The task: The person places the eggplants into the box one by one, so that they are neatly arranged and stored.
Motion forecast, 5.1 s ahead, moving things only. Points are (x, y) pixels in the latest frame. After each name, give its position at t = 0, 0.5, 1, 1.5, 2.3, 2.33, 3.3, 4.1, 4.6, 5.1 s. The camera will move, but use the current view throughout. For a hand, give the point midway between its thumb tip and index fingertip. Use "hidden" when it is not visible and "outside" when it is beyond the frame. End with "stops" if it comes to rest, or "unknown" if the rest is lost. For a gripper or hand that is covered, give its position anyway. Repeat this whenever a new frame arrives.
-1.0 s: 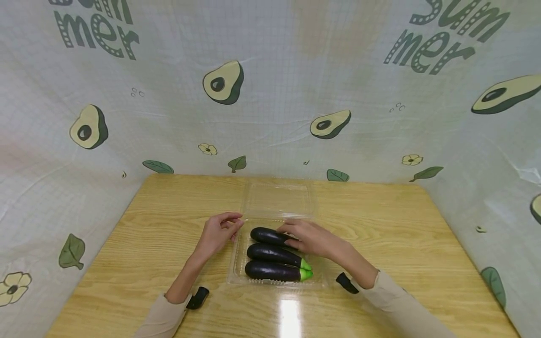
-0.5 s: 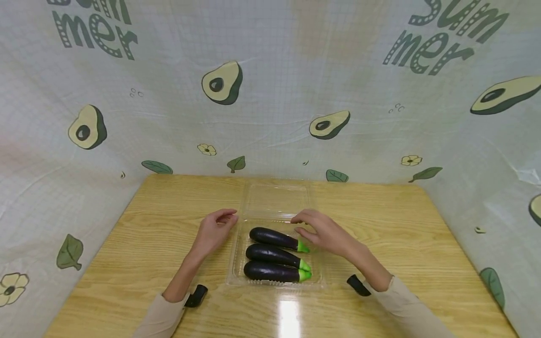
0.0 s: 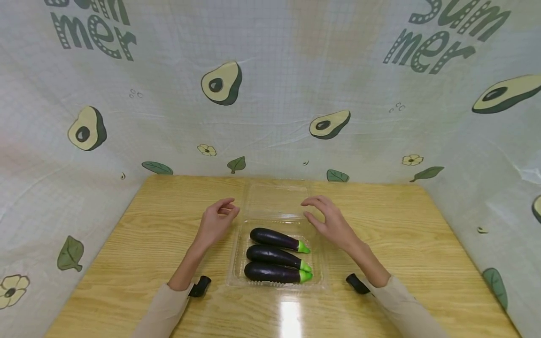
clear plastic clamshell box: (277, 225) (277, 225) (277, 225) (278, 224) (279, 221) (279, 221) (281, 220) (282, 228) (281, 238) (281, 241)
left hand: (236, 206) (239, 200) (242, 200) (242, 201) (242, 198) (242, 198) (241, 200) (240, 209) (233, 215) (236, 222)
right hand: (305, 212) (311, 202) (314, 199) (318, 198) (321, 195) (321, 195) (325, 200) (327, 216) (331, 222) (332, 229)

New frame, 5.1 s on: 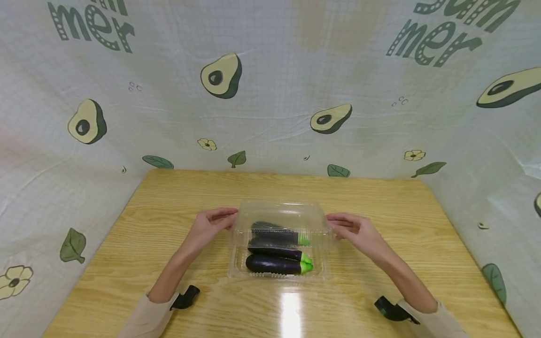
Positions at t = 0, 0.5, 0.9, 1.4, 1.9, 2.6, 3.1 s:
left hand: (236, 217) (236, 220) (237, 223) (238, 226) (235, 243) (233, 275) (232, 276)
right hand: (332, 224) (331, 231) (329, 234) (328, 238) (330, 253) (332, 280) (332, 279)

